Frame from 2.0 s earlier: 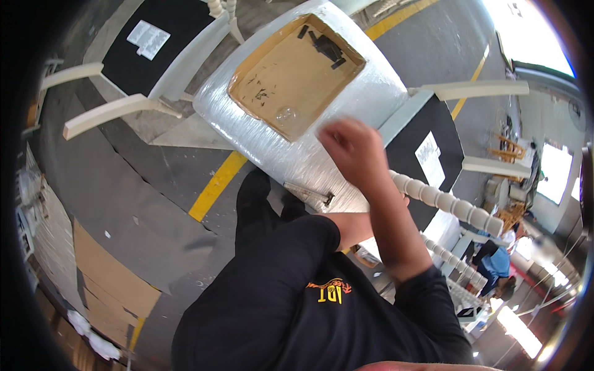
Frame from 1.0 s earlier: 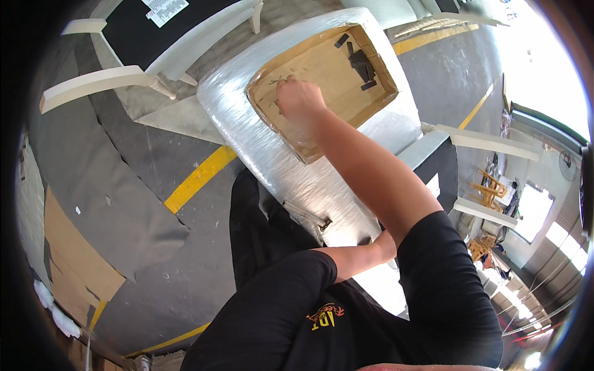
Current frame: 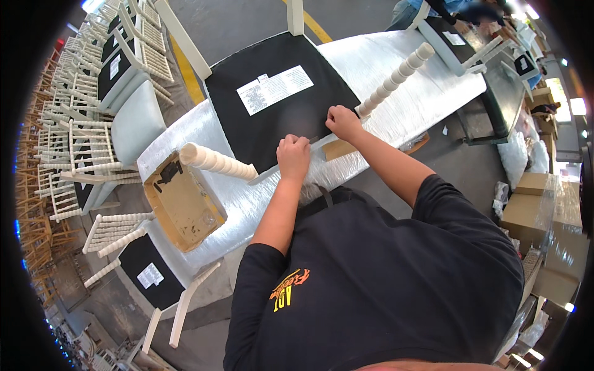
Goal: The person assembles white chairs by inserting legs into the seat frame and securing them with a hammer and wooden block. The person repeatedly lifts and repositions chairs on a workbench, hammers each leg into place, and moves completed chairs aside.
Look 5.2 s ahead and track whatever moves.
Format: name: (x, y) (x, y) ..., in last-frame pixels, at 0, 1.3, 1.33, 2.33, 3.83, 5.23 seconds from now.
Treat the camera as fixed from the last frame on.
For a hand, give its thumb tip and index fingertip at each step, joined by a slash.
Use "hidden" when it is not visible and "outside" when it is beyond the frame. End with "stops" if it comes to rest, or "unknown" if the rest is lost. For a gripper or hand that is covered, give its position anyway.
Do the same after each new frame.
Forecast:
right hand: (327, 118)/(330, 118) (334, 125)/(335, 124) (331, 127)/(332, 126) (320, 133)/(318, 133) (317, 134)/(317, 135) (300, 203)/(297, 194)

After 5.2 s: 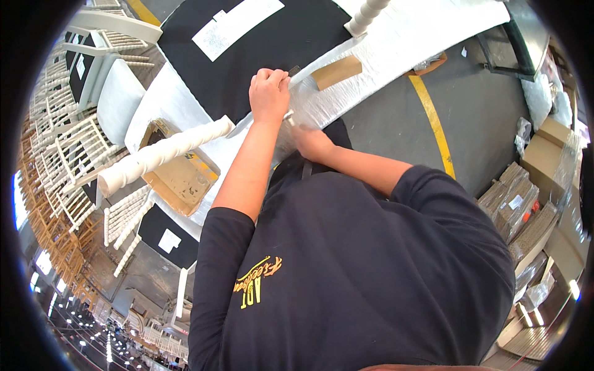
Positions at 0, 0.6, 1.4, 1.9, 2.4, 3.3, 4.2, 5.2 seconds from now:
small metal hammer: (295, 125) (351, 72) (314, 69) (313, 68) (313, 72) (307, 70) (313, 71) (313, 71)
right hand: (296, 142)/(292, 132) (349, 87)/(348, 80) (322, 81)/(329, 76) (320, 81)/(327, 75) (321, 84)/(326, 76) (315, 83)/(320, 77) (320, 83)/(327, 78) (322, 80)/(327, 74)

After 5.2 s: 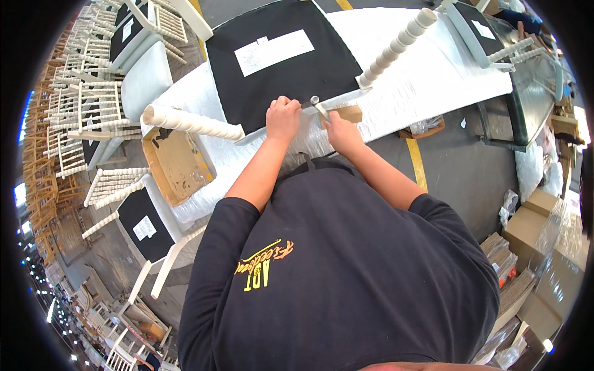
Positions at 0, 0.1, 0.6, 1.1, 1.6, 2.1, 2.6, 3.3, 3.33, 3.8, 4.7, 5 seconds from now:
small metal hammer: (321, 109) (325, 109) (328, 103) (321, 111) (315, 128) (312, 137) (320, 138) stops
right hand: (326, 119)/(331, 115) (328, 119)/(333, 116) (325, 117)/(331, 113) (326, 120)/(332, 115) (322, 139)/(325, 133) (323, 132)/(324, 131) (320, 85)/(321, 84) (321, 82)/(323, 81) (322, 82)/(324, 81) (334, 83)/(337, 82) (304, 103)/(305, 102) (299, 106)/(300, 105)

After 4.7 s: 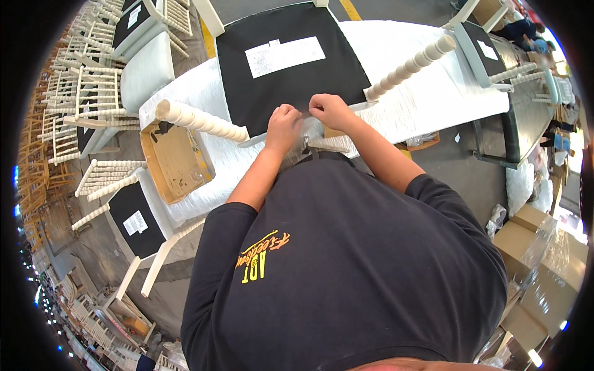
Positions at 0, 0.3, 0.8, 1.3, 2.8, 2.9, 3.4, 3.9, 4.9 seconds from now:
small metal hammer: (323, 145) (323, 145) (323, 145) (323, 145) (323, 149) (328, 148) (317, 117) (314, 118) (312, 111)
left hand: (301, 120)/(300, 115) (297, 119)/(298, 113) (292, 116)/(293, 112) (292, 116)/(294, 114) (285, 129)/(273, 103) stops
right hand: (312, 110)/(312, 109) (306, 113)/(307, 112) (303, 112)/(304, 113) (303, 113)/(305, 113) (331, 150)/(331, 142) (334, 152)/(336, 144) (320, 129)/(326, 126) (319, 129)/(324, 124) (315, 125)/(322, 120)

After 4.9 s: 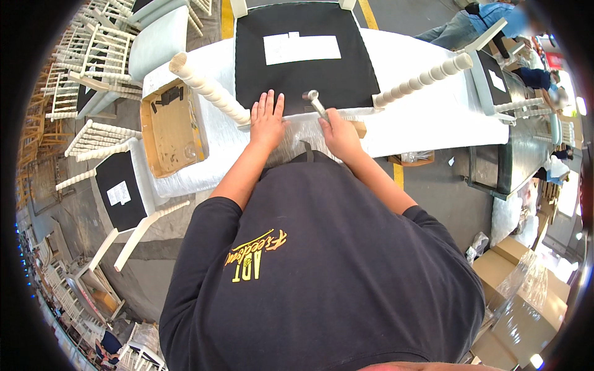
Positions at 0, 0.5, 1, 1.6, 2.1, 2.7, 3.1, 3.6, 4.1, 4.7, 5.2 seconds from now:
small metal hammer: (319, 107) (315, 98) (315, 95) (316, 102) (320, 109) (319, 115) (321, 116) (343, 106) (334, 129) (321, 112) (315, 111)
right hand: (320, 120)/(327, 117) (321, 107)/(326, 105) (323, 103)/(323, 96) (323, 111)/(324, 103) (327, 121)/(330, 114) (324, 123)/(328, 115) (328, 128)/(335, 123) (340, 119)/(347, 116) (334, 137)/(339, 133) (323, 123)/(329, 120) (323, 124)/(330, 122)

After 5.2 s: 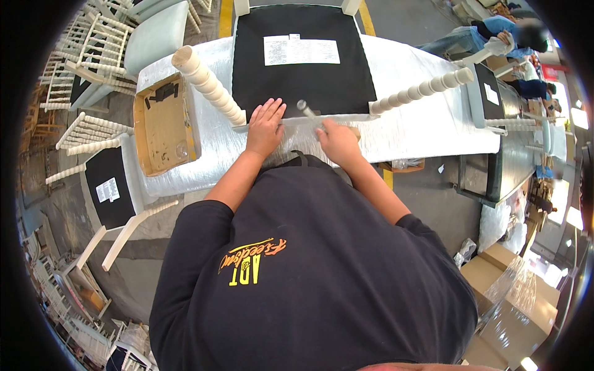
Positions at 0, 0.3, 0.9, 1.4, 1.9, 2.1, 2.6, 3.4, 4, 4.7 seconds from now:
white chair with black seat underside: (303, 61) (303, 61) (303, 61) (303, 61) (303, 61) (303, 61) (303, 61) (303, 61) (303, 61) (348, 60)
small metal hammer: (311, 115) (333, 116) (338, 110) (310, 139) (294, 150) (291, 151) (259, 156) (214, 164) (208, 153) hidden
wooden block: (352, 134) (352, 134) (352, 134) (352, 134) (352, 134) (319, 141) (319, 137) (209, 158) (219, 154) (219, 154)
left hand: (283, 124)/(286, 103) (281, 124)/(286, 103) (280, 124)/(285, 103) (283, 126)/(300, 107) (287, 159)/(290, 146) (283, 166)/(282, 160) (267, 168)/(269, 164) (225, 175)/(220, 176) (230, 174)/(226, 163) (308, 115)/(311, 99)
right hand: (318, 128)/(324, 127) (332, 131)/(338, 131) (329, 126)/(334, 125) (314, 148)/(321, 145) (302, 160)/(299, 153) (322, 146)/(323, 132) (334, 141)/(343, 127) (230, 162)/(249, 154) (370, 127)/(361, 132) (443, 91)/(448, 91)

